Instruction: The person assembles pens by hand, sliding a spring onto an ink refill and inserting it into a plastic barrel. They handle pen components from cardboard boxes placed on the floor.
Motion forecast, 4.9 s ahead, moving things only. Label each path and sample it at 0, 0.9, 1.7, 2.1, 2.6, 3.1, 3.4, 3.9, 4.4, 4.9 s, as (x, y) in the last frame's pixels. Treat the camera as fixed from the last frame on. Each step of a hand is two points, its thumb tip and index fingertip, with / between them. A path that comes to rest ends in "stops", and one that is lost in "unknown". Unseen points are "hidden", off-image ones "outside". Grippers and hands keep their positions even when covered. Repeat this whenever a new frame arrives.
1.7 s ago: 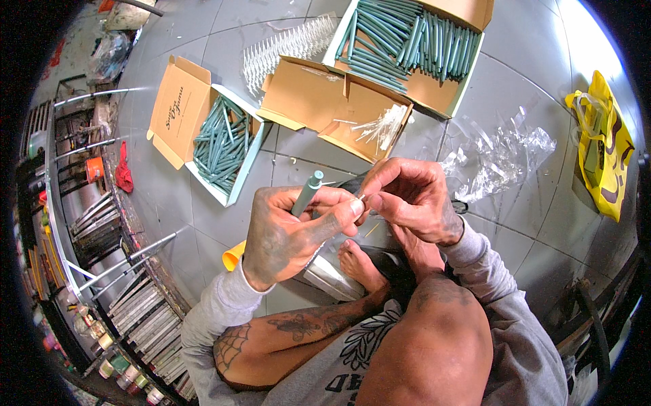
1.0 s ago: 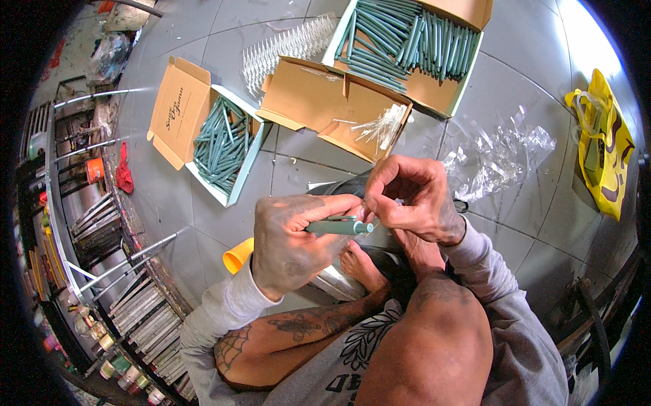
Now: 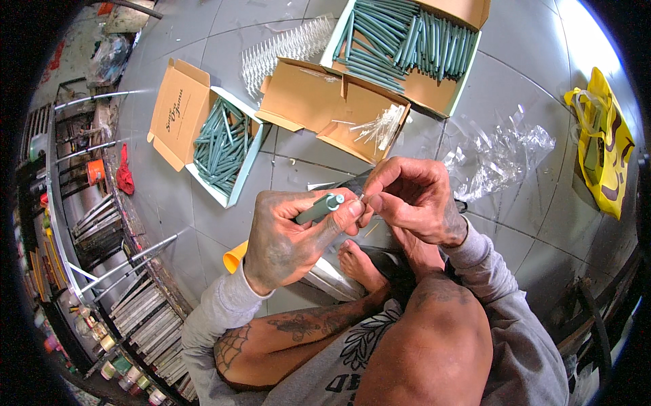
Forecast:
teal plastic pen: (316, 210) (339, 228) (302, 206) (329, 238) (327, 240) (301, 239) (301, 238) (290, 220) (304, 219) (300, 204)
clear sticker film with white lettering: (362, 198) (363, 205) (352, 185) (356, 190) (356, 198) (362, 199) (369, 198) (369, 183) (372, 183) (355, 190)
left hand: (351, 209)/(359, 207) (353, 212)/(354, 197) (347, 201)/(345, 191) (347, 209)/(343, 191) (352, 214)/(361, 171) (355, 221)/(348, 188) (348, 215)/(344, 197) (342, 205)/(340, 190) (353, 216)/(353, 199) (341, 203)/(339, 188)
right hand: (375, 201)/(371, 200) (376, 204)/(379, 201) (371, 203)/(376, 178) (367, 199)/(369, 188) (370, 199)/(374, 188) (372, 198)/(376, 186) (382, 186)/(387, 177) (370, 209)/(376, 164) (365, 204)/(376, 168) (360, 203)/(395, 143)

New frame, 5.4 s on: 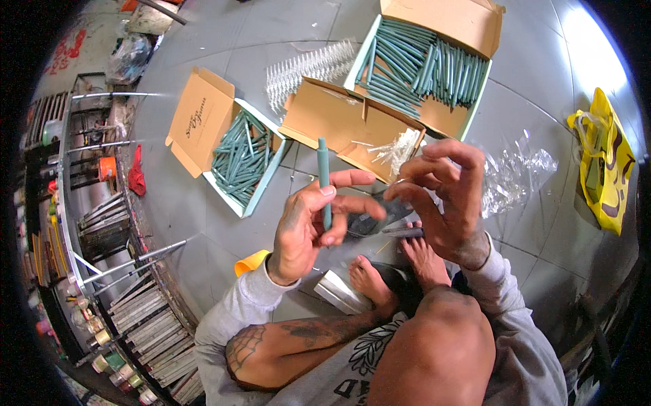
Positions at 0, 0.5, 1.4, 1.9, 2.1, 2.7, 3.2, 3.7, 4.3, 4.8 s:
teal plastic pen: (324, 184) (168, 200) (241, 264) (231, 254) (218, 254) (215, 268) (217, 271) (210, 275) (212, 268) (214, 266)
clear sticker film with white lettering: (397, 183) (452, 215) (282, 345) (229, 274) (214, 273) (224, 266) (224, 267) (214, 276) (221, 263) (222, 262)
left hand: (327, 186)/(362, 181) (151, 194)/(197, 162) (216, 265)/(235, 233) (196, 240)/(192, 212) (195, 245)/(188, 227) (193, 264)/(189, 251) (194, 269)/(188, 255) (189, 268)/(186, 252) (189, 273)/(184, 245) (193, 268)/(185, 244)
right hand: (402, 193)/(425, 149) (436, 197)/(454, 182) (271, 351)/(285, 328) (243, 292)/(241, 285) (231, 287)/(232, 283) (235, 277)/(240, 271) (234, 276)/(243, 274) (226, 288)/(232, 284) (227, 276)/(242, 267) (229, 274)/(242, 267)

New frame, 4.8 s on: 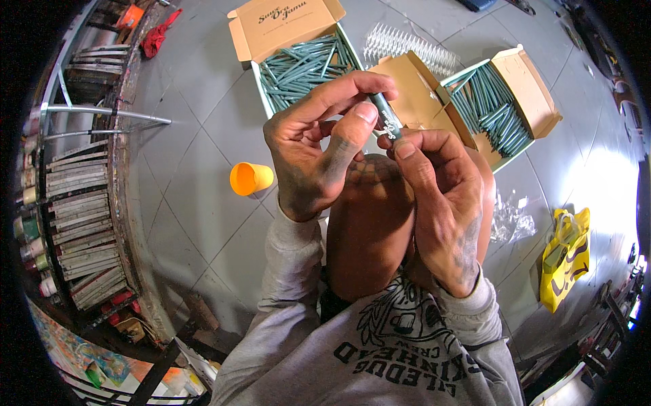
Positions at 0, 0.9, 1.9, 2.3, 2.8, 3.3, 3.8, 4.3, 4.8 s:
teal plastic pen: (392, 125) (391, 132) (390, 134) (386, 127) (384, 126) (384, 129) (384, 130) (385, 133) (380, 131)
clear sticker film with white lettering: (391, 129) (387, 132) (391, 142) (385, 129) (382, 125) (380, 128) (380, 129) (380, 134) (375, 132)
left hand: (367, 110)/(379, 82) (374, 108)/(374, 81) (361, 96)/(369, 79) (350, 102)/(362, 78) (351, 103)/(363, 82) (353, 109)/(363, 84) (355, 110)/(363, 89) (352, 111)/(359, 87) (343, 111)/(355, 93)
right hand: (410, 144)/(401, 147) (410, 148)/(405, 150) (411, 164)/(407, 161) (403, 153)/(400, 147) (402, 154)/(396, 153) (400, 155)/(395, 156) (401, 153)/(397, 156) (404, 154)/(400, 159) (395, 156)/(393, 154)

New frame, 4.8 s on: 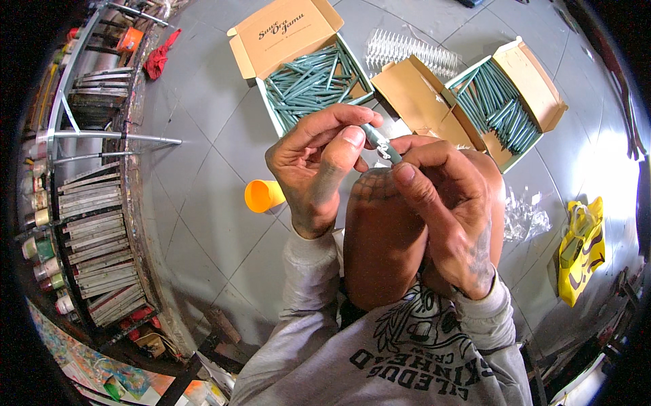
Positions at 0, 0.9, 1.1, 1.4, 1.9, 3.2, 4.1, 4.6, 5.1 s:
teal plastic pen: (388, 149) (390, 152) (391, 152) (391, 153) (390, 153) (389, 146) (391, 153) (393, 153) (397, 158)
clear sticker film with white lettering: (384, 150) (383, 155) (385, 155) (386, 155) (384, 149) (390, 136) (387, 153) (389, 151) (407, 148)
left hand: (350, 132)/(360, 112) (356, 134)/(362, 113) (358, 135)/(361, 110) (359, 135)/(362, 112) (360, 133)/(363, 111) (354, 133)/(365, 107) (362, 135)/(367, 109) (364, 132)/(368, 112) (367, 138)/(376, 115)
right hand: (404, 173)/(402, 170) (403, 175)/(403, 178) (405, 177)/(404, 176) (407, 175)/(406, 178) (409, 170)/(407, 175) (412, 172)/(405, 163) (410, 175)/(406, 175) (412, 173)/(410, 177) (420, 180)/(423, 165)

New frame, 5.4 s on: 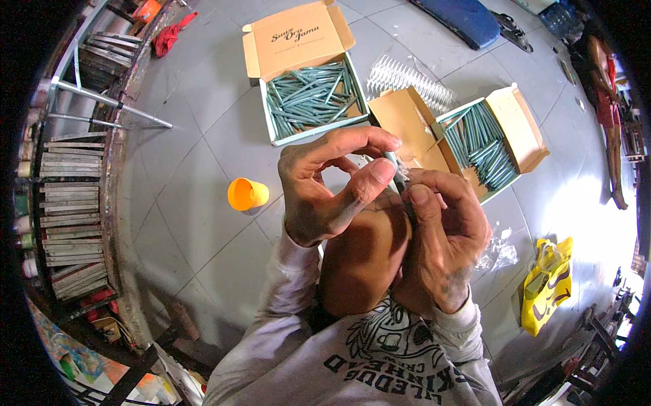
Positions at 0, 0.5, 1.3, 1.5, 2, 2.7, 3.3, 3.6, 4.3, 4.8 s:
teal plastic pen: (401, 183) (401, 185) (378, 175) (380, 176) (384, 176) (388, 171) (385, 167) (385, 168) (383, 174) (382, 177)
clear sticker film with white lettering: (404, 173) (417, 169) (377, 176) (375, 179) (377, 177) (382, 172) (381, 165) (381, 167) (377, 172) (382, 177)
left hand: (384, 166)/(387, 140) (373, 154)/(384, 139) (349, 162)/(354, 133) (350, 164)/(355, 136) (357, 159)/(359, 132) (365, 154)/(364, 131) (368, 151)/(366, 122) (366, 152)/(365, 122) (375, 157)/(358, 129) (381, 161)/(372, 124)
right hand: (418, 193)/(417, 181) (427, 190)/(427, 179) (396, 192)/(389, 184) (395, 194)/(387, 188) (397, 192)/(390, 189) (400, 189)/(397, 194) (394, 187)/(394, 191) (394, 186)/(395, 191) (390, 189)/(397, 195) (387, 186)/(389, 188)

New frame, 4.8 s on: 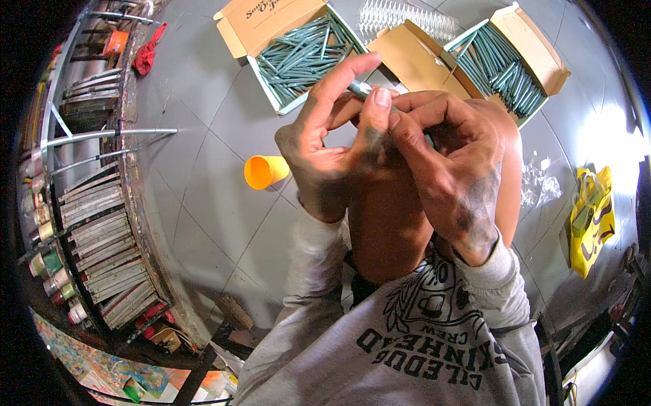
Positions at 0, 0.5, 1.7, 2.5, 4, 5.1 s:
teal plastic pen: (391, 110) (380, 100) (388, 98) (378, 75) (397, 27) (399, 20)
clear sticker film with white lettering: (391, 110) (382, 103) (401, 112) (402, 108) (422, 64) (422, 75)
left hand: (384, 91)/(360, 52) (369, 96)/(332, 31) (385, 95)/(404, 93) (354, 60)/(383, 59) (402, 17)/(417, 27) (423, 36)/(417, 35)
right hand: (400, 119)/(404, 122) (403, 122)/(404, 123) (431, 129)/(443, 135) (428, 127)/(437, 131) (449, 102)/(447, 114) (443, 140)/(448, 118)

